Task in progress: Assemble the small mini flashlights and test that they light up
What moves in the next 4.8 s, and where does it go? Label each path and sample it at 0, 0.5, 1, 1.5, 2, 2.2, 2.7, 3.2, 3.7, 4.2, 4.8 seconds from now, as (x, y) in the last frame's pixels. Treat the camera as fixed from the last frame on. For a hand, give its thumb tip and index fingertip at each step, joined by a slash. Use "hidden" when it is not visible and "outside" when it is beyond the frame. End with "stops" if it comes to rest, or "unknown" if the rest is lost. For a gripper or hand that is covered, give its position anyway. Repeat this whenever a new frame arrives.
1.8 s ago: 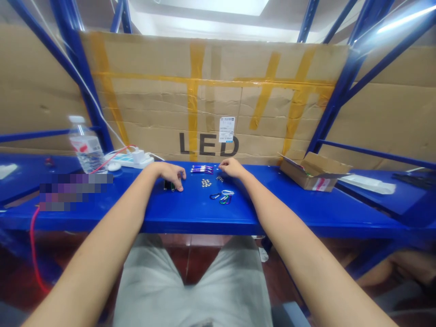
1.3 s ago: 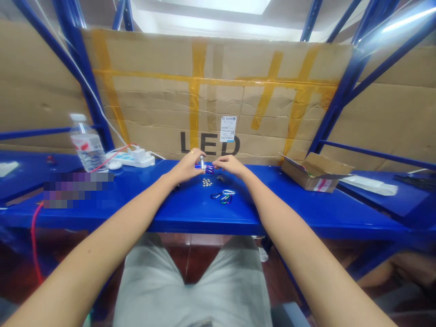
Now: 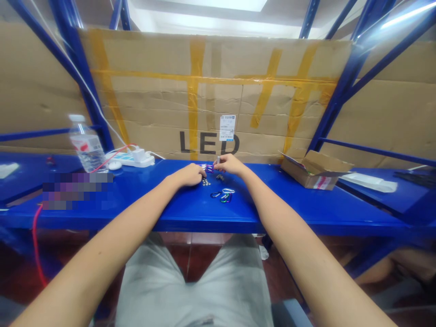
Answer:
silver mini flashlight: (218, 161) (213, 168) (213, 169) (212, 170) (210, 166) (210, 164) stops
left hand: (197, 176)/(207, 179) (191, 176)/(200, 178) (191, 180)/(193, 180) (190, 182)/(192, 182) (206, 166)/(208, 164) (209, 165)/(212, 164) (210, 164)/(214, 163) (210, 164)/(212, 163) (208, 168)/(210, 165) (204, 162)/(207, 162) (204, 161)/(209, 161)
right hand: (214, 168)/(214, 167) (211, 177)/(209, 174) (214, 179)/(211, 177) (212, 179)/(210, 179) (211, 172)/(209, 173) (211, 169)/(207, 169) (208, 168)/(205, 166) (211, 166)/(206, 165) (213, 162)/(208, 163) (214, 164)/(209, 165) (210, 166)/(213, 170)

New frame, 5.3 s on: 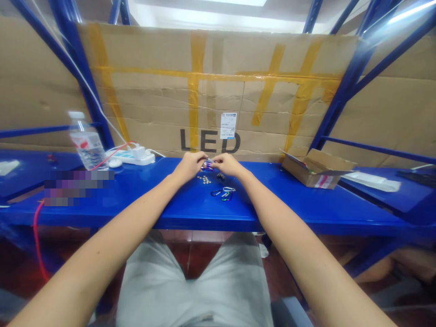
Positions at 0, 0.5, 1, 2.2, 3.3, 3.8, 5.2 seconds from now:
left hand: (205, 159)/(208, 161) (205, 161)/(206, 162) (207, 161)/(205, 163) (205, 162)/(207, 164) (200, 172)/(202, 172) (211, 166)/(214, 165) (208, 164)/(210, 163)
right hand: (209, 165)/(212, 169) (210, 164)/(210, 168) (209, 166)/(208, 168) (214, 167)/(208, 164) (215, 174)/(208, 173) stops

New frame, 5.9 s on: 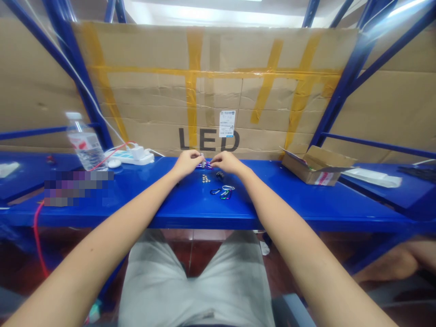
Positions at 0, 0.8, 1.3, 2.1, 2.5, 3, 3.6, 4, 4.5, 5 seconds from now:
flashlight end cap with chain: hidden (218, 171) (210, 155) (212, 159) (213, 161) (214, 162) (215, 164) (214, 163) stops
left hand: (205, 157)/(204, 160) (205, 157)/(204, 156) (208, 164)/(208, 161) (205, 157)/(202, 166) (208, 162)/(207, 165) (211, 163)/(210, 167) (211, 164)/(210, 166) (211, 163)/(212, 164) (210, 163)/(211, 168) (208, 165)/(211, 169)
right hand: (212, 166)/(209, 166) (222, 173)/(216, 175) (212, 156)/(210, 156) (211, 160)/(210, 162) (214, 162)/(215, 166) (214, 165)/(218, 164) (216, 167)/(220, 165) (215, 165)/(218, 164) (213, 164)/(216, 167) (207, 161)/(214, 164)

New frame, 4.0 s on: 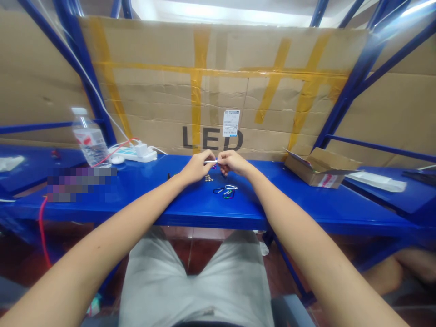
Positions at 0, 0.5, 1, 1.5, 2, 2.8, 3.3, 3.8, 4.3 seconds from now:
right hand: (218, 164)/(221, 163) (216, 163)/(218, 166) (210, 159)/(217, 163) (213, 162)/(218, 164) (219, 167)/(220, 164) (215, 163)/(220, 164) (221, 166)/(220, 161) (220, 164)/(221, 161) (214, 160)/(218, 163)

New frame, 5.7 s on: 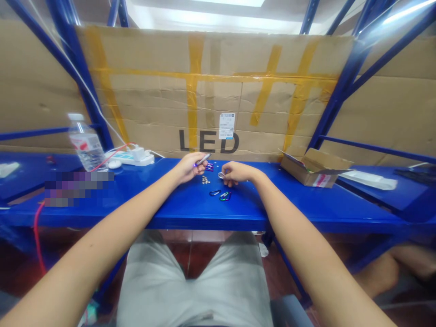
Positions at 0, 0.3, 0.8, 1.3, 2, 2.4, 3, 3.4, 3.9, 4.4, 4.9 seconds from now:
silver mini flashlight: (202, 160) (201, 164) (206, 162) (207, 168) (207, 170) (207, 170) (209, 163) (206, 165) (205, 166) stops
flashlight end cap with chain: (208, 155) (207, 158) (210, 161) (211, 169) (212, 171) (212, 171) (214, 166) hidden hidden hidden hidden
silver carabiner clip: (222, 176) (220, 163) (216, 164) (214, 169) (214, 172) (214, 172) hidden hidden hidden hidden hidden
left hand: (208, 155)/(205, 158) (207, 159)/(205, 159) (208, 162)/(210, 161) (208, 171)/(213, 171) (210, 173)/(214, 173) (208, 174)/(213, 175) (208, 161)/(208, 161) (202, 146)/(212, 156) (191, 139)/(208, 151) (193, 141)/(210, 155) (192, 142)/(209, 155)
right hand: (223, 181)/(224, 179) (221, 165)/(220, 162) (218, 165)/(219, 164) (217, 174)/(213, 176) (219, 176)/(214, 177) (220, 176)/(213, 178) (213, 168)/(212, 166) (209, 168)/(207, 165) (207, 170)/(205, 168) stops

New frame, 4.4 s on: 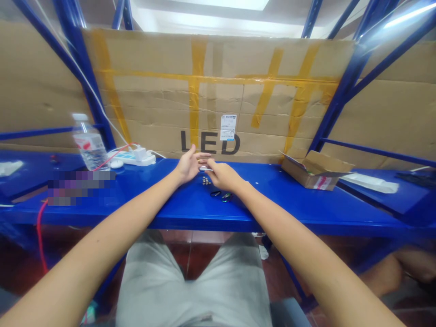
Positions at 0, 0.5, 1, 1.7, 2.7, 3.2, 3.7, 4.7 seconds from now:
left hand: (194, 142)/(211, 156) (194, 143)/(210, 156) (194, 143)/(210, 156) (193, 143)/(210, 156) (193, 143)/(210, 155) (192, 143)/(211, 155) (190, 142)/(210, 150) (191, 142)/(208, 147)

